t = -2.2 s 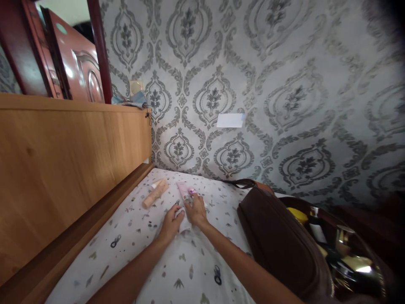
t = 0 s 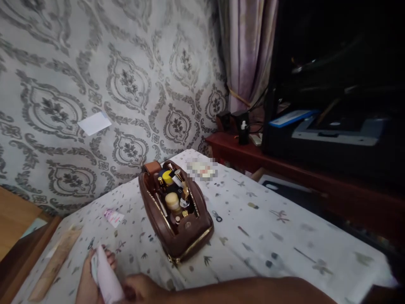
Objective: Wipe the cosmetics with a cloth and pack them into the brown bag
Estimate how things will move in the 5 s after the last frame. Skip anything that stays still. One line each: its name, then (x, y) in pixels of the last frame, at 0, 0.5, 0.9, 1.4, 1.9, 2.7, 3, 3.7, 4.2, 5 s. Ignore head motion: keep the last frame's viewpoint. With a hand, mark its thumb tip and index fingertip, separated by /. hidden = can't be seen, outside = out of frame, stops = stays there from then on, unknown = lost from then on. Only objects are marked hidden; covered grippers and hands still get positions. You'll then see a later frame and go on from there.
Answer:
pale pink tube with silver cap: (109, 279) (112, 275) (109, 281) (107, 277) (109, 279) (107, 263) (105, 274) (109, 271) (106, 248) (134, 242)
crumpled white cloth: (88, 276) (99, 259) (94, 271) (91, 274) hidden hidden (89, 281) (101, 284) (99, 288) (106, 275)
right hand: outside outside/(117, 292) outside/(118, 300) (103, 302)/(108, 301) (107, 303)/(109, 296) (113, 298)/(117, 290) (111, 298)/(118, 291) (103, 297)/(117, 287) (121, 248)/(127, 235) (141, 248)/(139, 236)

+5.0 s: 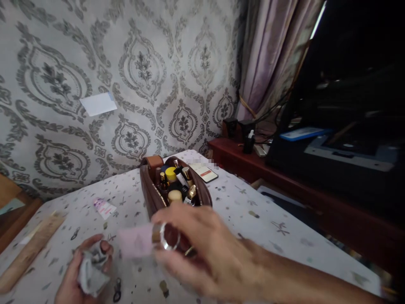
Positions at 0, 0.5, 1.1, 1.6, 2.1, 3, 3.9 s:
pale pink tube with silver cap: (144, 241) (114, 278) outside outside outside (114, 299) (117, 295)
crumpled white cloth: (93, 270) (90, 279) (85, 295) (93, 281) (93, 287) (84, 283) (97, 285)
right hand: (156, 249)/(152, 234) (104, 299)/(118, 262) outside outside outside/(113, 286) outside (127, 284)/(129, 273)

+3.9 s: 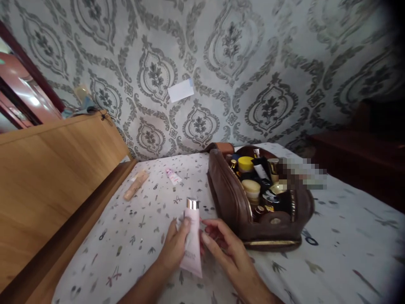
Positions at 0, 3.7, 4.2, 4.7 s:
pale pink tube with silver cap: (192, 238) (242, 171) (242, 172) (241, 166)
crumpled white cloth: (179, 224) hidden hidden (199, 235)
right hand: (204, 235)/(201, 229) (248, 164)/(240, 159) (250, 158)/(246, 160) (252, 148)/(256, 157)

